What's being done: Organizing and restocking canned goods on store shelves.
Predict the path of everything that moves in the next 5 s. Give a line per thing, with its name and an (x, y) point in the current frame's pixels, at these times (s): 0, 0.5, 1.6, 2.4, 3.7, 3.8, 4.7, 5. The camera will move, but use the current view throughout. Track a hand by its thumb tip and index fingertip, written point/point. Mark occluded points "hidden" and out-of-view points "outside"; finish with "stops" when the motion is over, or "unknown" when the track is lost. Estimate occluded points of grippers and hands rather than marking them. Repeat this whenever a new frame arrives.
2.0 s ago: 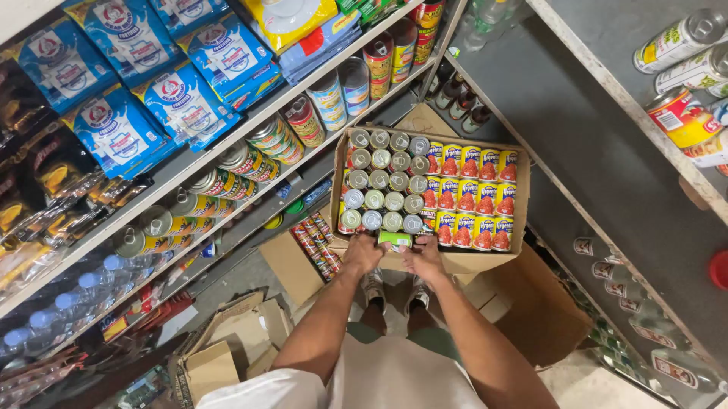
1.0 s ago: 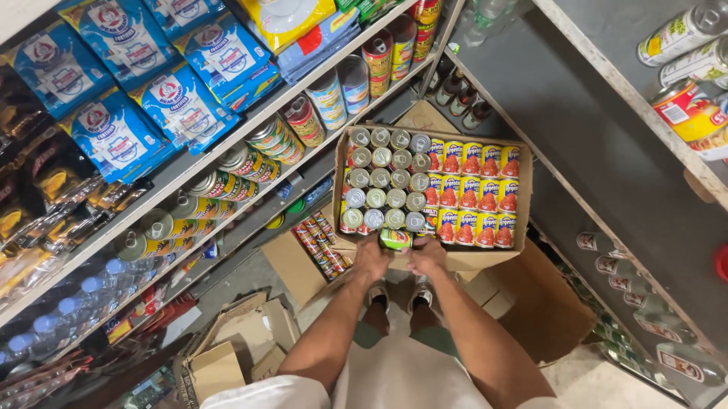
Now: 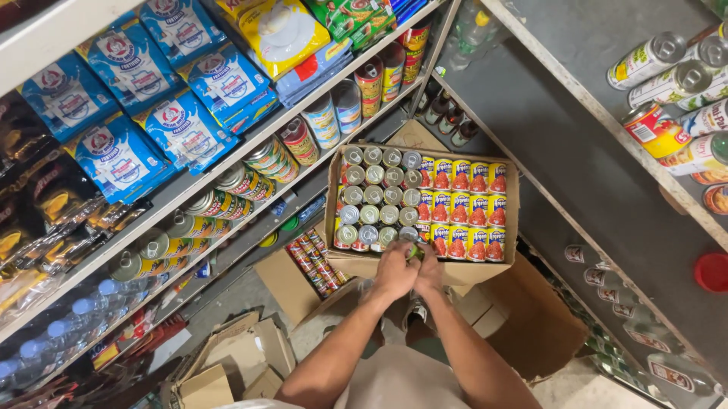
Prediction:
green-label small can: (414, 252) (437, 239) (454, 201) (492, 185) (490, 181) (499, 180) (496, 179) (493, 178)
left hand: (414, 259)/(413, 246) (386, 281)/(392, 269) (430, 227)/(430, 229) (452, 231)/(447, 233) (454, 241)/(449, 241) (451, 243)/(448, 245) (444, 246)/(439, 248) (473, 220)/(465, 233)
right hand: (406, 257)/(420, 244) (424, 245)/(428, 245) (448, 202)/(455, 200) (494, 189)/(518, 180) (497, 185)/(514, 185) (503, 185)/(521, 186) (501, 180)/(521, 181) (505, 182)/(520, 175)

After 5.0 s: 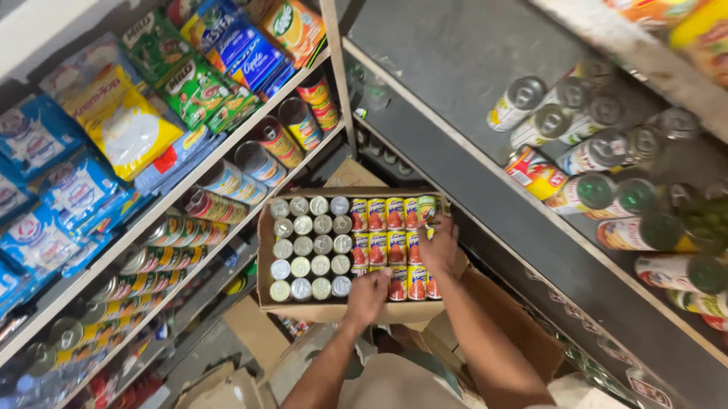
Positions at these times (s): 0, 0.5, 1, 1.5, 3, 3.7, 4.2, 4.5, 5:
green-label small can: hidden outside outside outside outside outside outside (716, 311) (483, 285)
left hand: (388, 273)/(386, 284) (490, 308)/(498, 257) (426, 267)/(429, 263) (459, 325)/(464, 325) outside outside outside outside/(710, 293) (475, 284)/(478, 262)
right hand: (420, 225)/(436, 216) (495, 232)/(438, 221) (458, 307)/(428, 284) (500, 382)/(471, 357) outside outside outside (708, 309)/outside (496, 285)/(490, 267)

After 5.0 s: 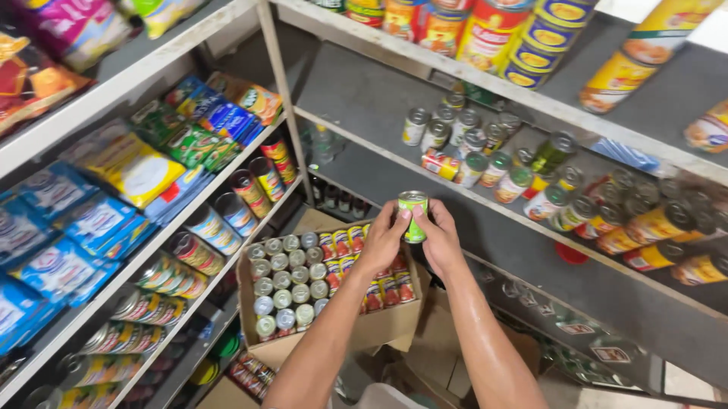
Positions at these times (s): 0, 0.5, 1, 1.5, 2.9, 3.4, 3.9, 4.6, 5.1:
green-label small can: (413, 216) (351, 238) (361, 235) (368, 235) stops
left hand: (404, 210)/(406, 204) (351, 243)/(348, 244) (357, 237)/(352, 229) (371, 236)/(362, 232) (375, 229)/(368, 231) (378, 231)/(362, 227) (384, 248)/(351, 228) (419, 277)/(416, 244) (420, 261)/(418, 266)
right hand: (418, 209)/(414, 203) (362, 236)/(359, 230) (366, 244)/(371, 226) (375, 248)/(380, 233) (387, 241)/(387, 219) (388, 244)/(389, 221) (390, 257)/(398, 234) (420, 245)/(388, 242) (452, 273)/(407, 272)

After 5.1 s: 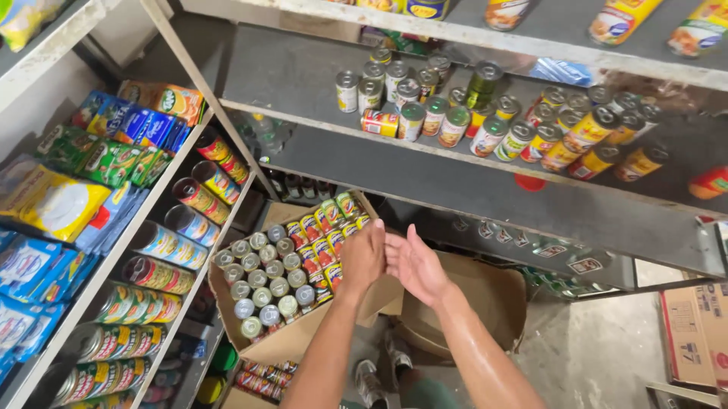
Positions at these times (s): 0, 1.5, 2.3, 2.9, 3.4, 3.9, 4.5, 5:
yellow pull-tab can: (589, 130) (589, 130) (602, 117) (587, 119) (595, 121) (627, 152) (619, 152) (655, 153)
yellow and red pull-tab can: (594, 161) (594, 161) (603, 151) (608, 154) (624, 153) (637, 152) (652, 152) (691, 151)
yellow can with blue badge: (640, 161) (640, 161) (640, 161) (640, 161) (654, 153) (668, 154) (687, 158) (696, 162)
left hand: (380, 222)/(380, 228) (578, 158)/(569, 147) (623, 134)/(607, 92) (606, 140)/(594, 107) (619, 138)/(603, 111) (652, 165)/(632, 136) (636, 168)/(621, 146) (630, 169)/(624, 149)
right hand: (411, 226)/(368, 236) (650, 182)/(614, 181) (600, 166)/(636, 135) (606, 164)/(650, 138) (619, 163)/(668, 136) (632, 170)/(679, 137) (650, 163)/(698, 136) (644, 170)/(688, 152)

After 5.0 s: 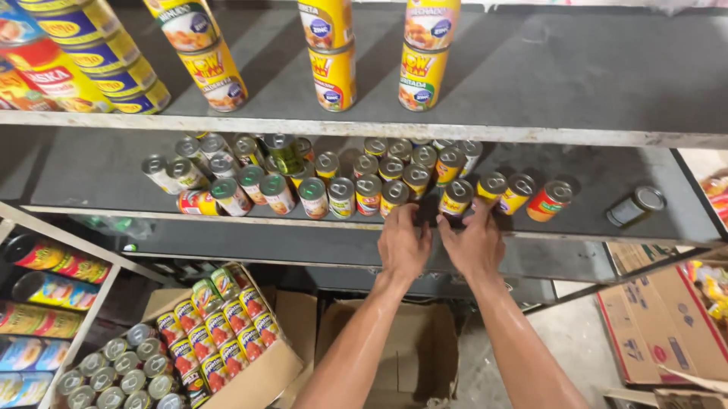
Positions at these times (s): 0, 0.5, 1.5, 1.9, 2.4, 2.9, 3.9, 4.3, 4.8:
left hand: (426, 225)/(415, 206) (405, 220)/(378, 182) (407, 208)/(386, 183) (431, 169)/(426, 151) (431, 179)/(426, 146) (411, 214)/(404, 171) (421, 176)/(413, 147) (416, 173)/(418, 155) (418, 178)/(426, 140)
right hand: (441, 222)/(475, 197) (438, 210)/(467, 203) (424, 201)/(435, 172) (414, 188)/(433, 154) (416, 210)/(431, 158) (401, 232)/(425, 182) (429, 193)/(427, 166) (430, 192)/(429, 164) (424, 193)/(427, 169)

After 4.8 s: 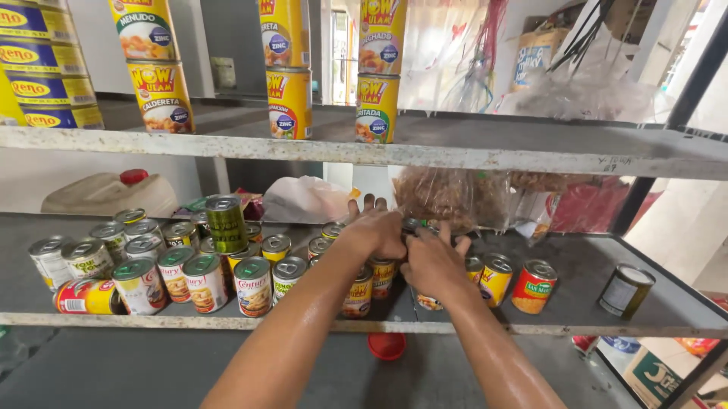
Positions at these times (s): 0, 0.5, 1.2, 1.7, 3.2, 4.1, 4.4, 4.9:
white and green Young's Town can: (425, 232) (425, 220) (402, 226) (187, 362) outside outside outside outside
left hand: (397, 254)/(401, 215) (397, 242)/(400, 216) (383, 181)/(385, 187) (166, 366)/(162, 310) outside outside outside outside
right hand: (408, 274)/(407, 246) (411, 259)/(412, 235) (389, 259)/(404, 241) (243, 311)/(201, 339) outside outside outside outside

